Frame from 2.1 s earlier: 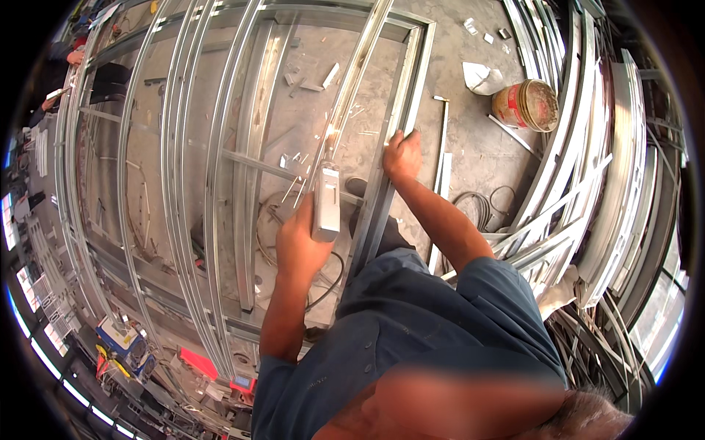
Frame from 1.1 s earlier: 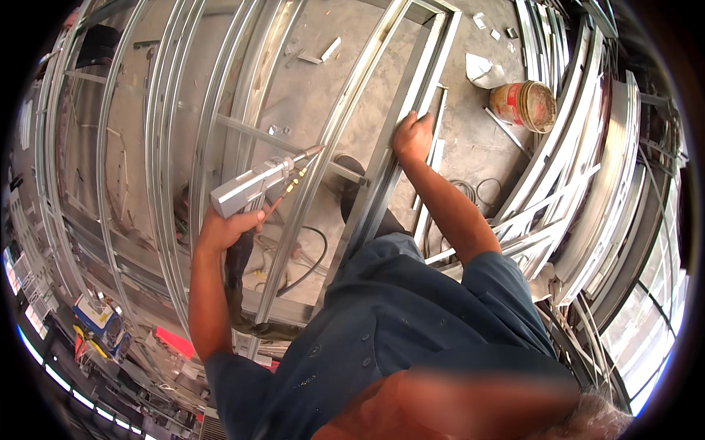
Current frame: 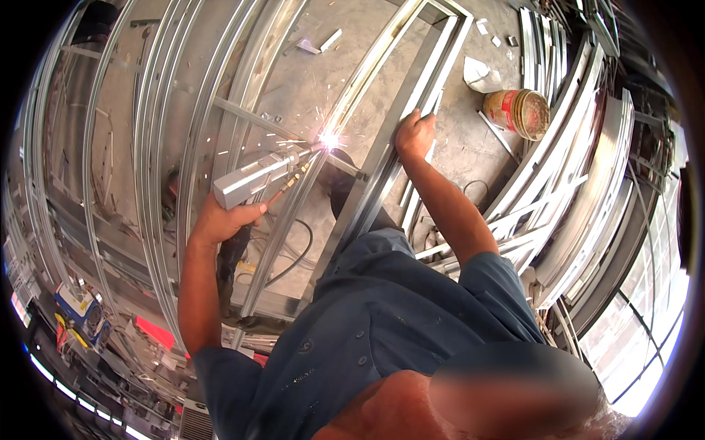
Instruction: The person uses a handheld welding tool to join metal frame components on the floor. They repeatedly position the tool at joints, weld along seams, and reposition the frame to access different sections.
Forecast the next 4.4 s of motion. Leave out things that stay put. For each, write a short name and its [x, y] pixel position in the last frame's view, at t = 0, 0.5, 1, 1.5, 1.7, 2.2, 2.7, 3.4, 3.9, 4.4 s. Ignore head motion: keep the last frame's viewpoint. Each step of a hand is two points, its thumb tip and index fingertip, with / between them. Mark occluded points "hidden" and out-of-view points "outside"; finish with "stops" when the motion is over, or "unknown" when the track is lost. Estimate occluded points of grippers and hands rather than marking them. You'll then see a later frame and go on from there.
silver handheld welding gun: [256, 178] [255, 183] [253, 187] [251, 192] [250, 193] [224, 241] [243, 326] [286, 370] [320, 373] [318, 372]
left hand: [262, 206]/[262, 189] [262, 212]/[261, 190] [262, 215]/[260, 193] [260, 222]/[258, 192] [259, 221]/[259, 194] [245, 267]/[232, 244] [263, 344]/[242, 333] [303, 374]/[281, 372] [338, 375]/[317, 370] [329, 376]/[315, 371]
right hand: [416, 109]/[423, 118] [416, 110]/[424, 117] [416, 110]/[424, 118] [416, 110]/[423, 118] [416, 110]/[424, 118] [416, 110]/[425, 118] [399, 118]/[413, 118] [346, 201]/[362, 194] [344, 203]/[359, 195] [348, 194]/[362, 185]

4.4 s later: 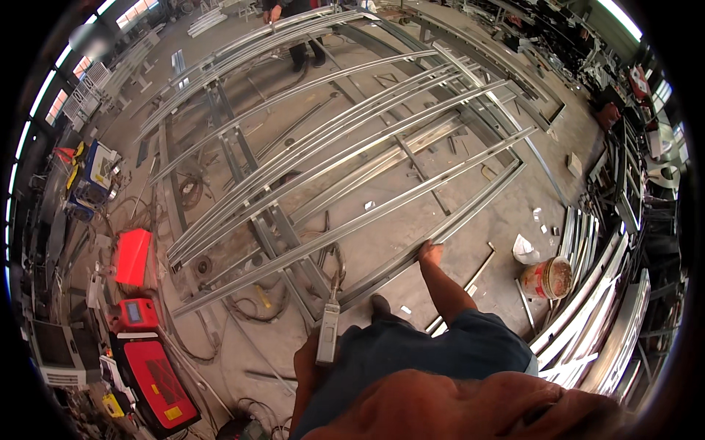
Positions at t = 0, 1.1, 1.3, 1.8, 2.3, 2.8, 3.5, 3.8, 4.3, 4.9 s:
silver handheld welding gun: [328, 332] [262, 295] [273, 280] [303, 264] [310, 257] [310, 255] [310, 256] [310, 256] [307, 258] [304, 259]
left hand: [334, 347]/[325, 329] [260, 317]/[248, 279] [272, 300]/[262, 267] [296, 278]/[301, 251] [302, 268]/[309, 244] [303, 267]/[309, 243] [302, 268]/[309, 243] [301, 268]/[308, 244] [300, 270]/[306, 245] [296, 271]/[304, 247]
right hand: [428, 238]/[436, 244] [413, 248]/[417, 258] [408, 250]/[409, 255] [413, 254]/[417, 267] stops

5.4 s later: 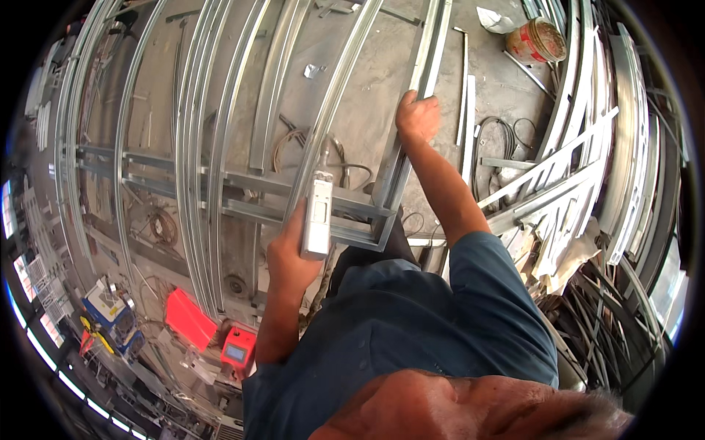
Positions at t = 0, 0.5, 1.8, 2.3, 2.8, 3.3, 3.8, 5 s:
silver handheld welding gun: [318, 212] [373, 71] [366, 55] [365, 58] [365, 61] [356, 69] [364, 63] [344, 85]
left hand: [323, 233]/[304, 199] [369, 97]/[358, 55] [367, 74]/[356, 44] unknown

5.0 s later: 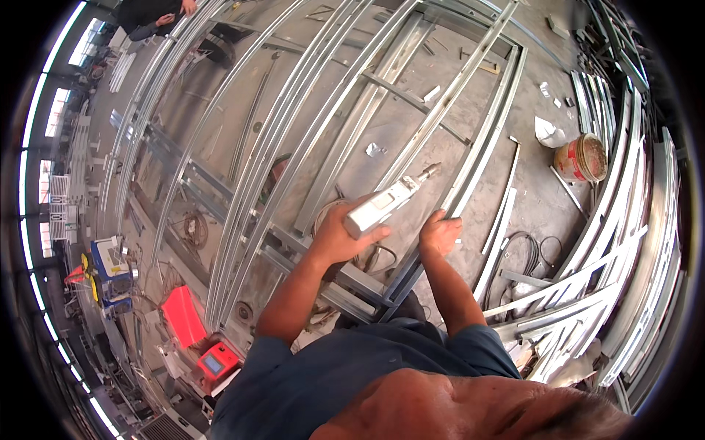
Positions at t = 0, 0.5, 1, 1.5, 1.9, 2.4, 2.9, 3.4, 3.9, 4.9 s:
silver handheld welding gun: [381, 205] [271, 206] [288, 209] [312, 202] [324, 197] [325, 194] [326, 194] [326, 196] stops
left hand: [388, 233]/[381, 198] [267, 225]/[270, 184] [286, 225]/[296, 207] [309, 216]/[318, 211] [322, 207]/[328, 204] [323, 207]/[328, 205] [327, 207]/[333, 204] [330, 208]/[332, 208] [331, 212]/[336, 210] [329, 214]/[334, 214]

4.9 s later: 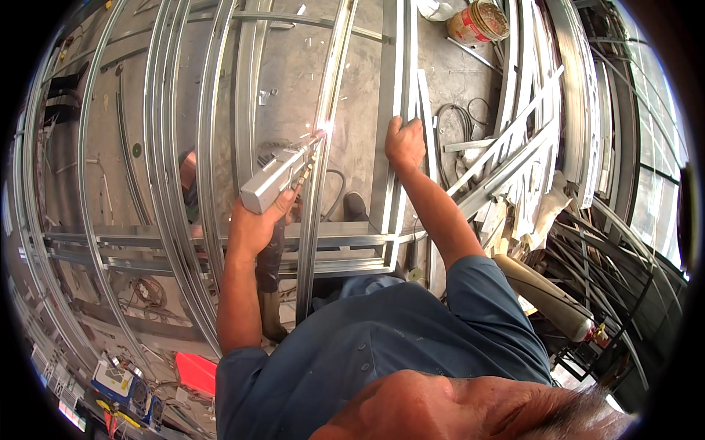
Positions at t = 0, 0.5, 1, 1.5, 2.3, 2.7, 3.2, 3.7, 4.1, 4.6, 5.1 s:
silver handheld welding gun: [274, 177] [266, 185] [280, 282] [309, 414] [344, 405] [338, 380] [329, 384] [332, 398] [325, 395] [319, 396] [320, 392]
left hand: [291, 191]/[292, 186] [285, 199]/[280, 188] [301, 301]/[283, 282] [337, 408]/[308, 395] [357, 405]/[329, 406] [347, 384]/[326, 382] [338, 389]/[318, 386] [341, 401]/[322, 400] [334, 398]/[315, 397] [326, 399]/[310, 397] [327, 396]/[309, 392]
right hand: [396, 118]/[411, 126] [396, 119]/[411, 128] [398, 114]/[412, 122] [391, 105]/[408, 110] [390, 184]/[403, 170] [389, 181]/[400, 171] [388, 185]/[403, 172] [389, 179]/[399, 171] [419, 242]/[421, 230] [419, 290]/[417, 283] [410, 294]/[411, 284]

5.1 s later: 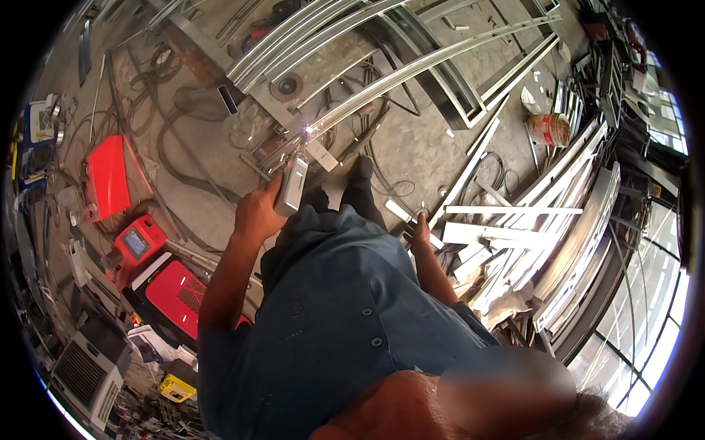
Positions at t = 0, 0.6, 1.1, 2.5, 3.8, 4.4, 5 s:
silver handheld welding gun: [292, 183] [288, 182] [286, 182] [281, 185] [246, 139] stops
left hand: [291, 200]/[282, 168] [290, 198]/[280, 172] [288, 197]/[279, 175] [284, 201]/[274, 176] [242, 151]/[248, 143] stops

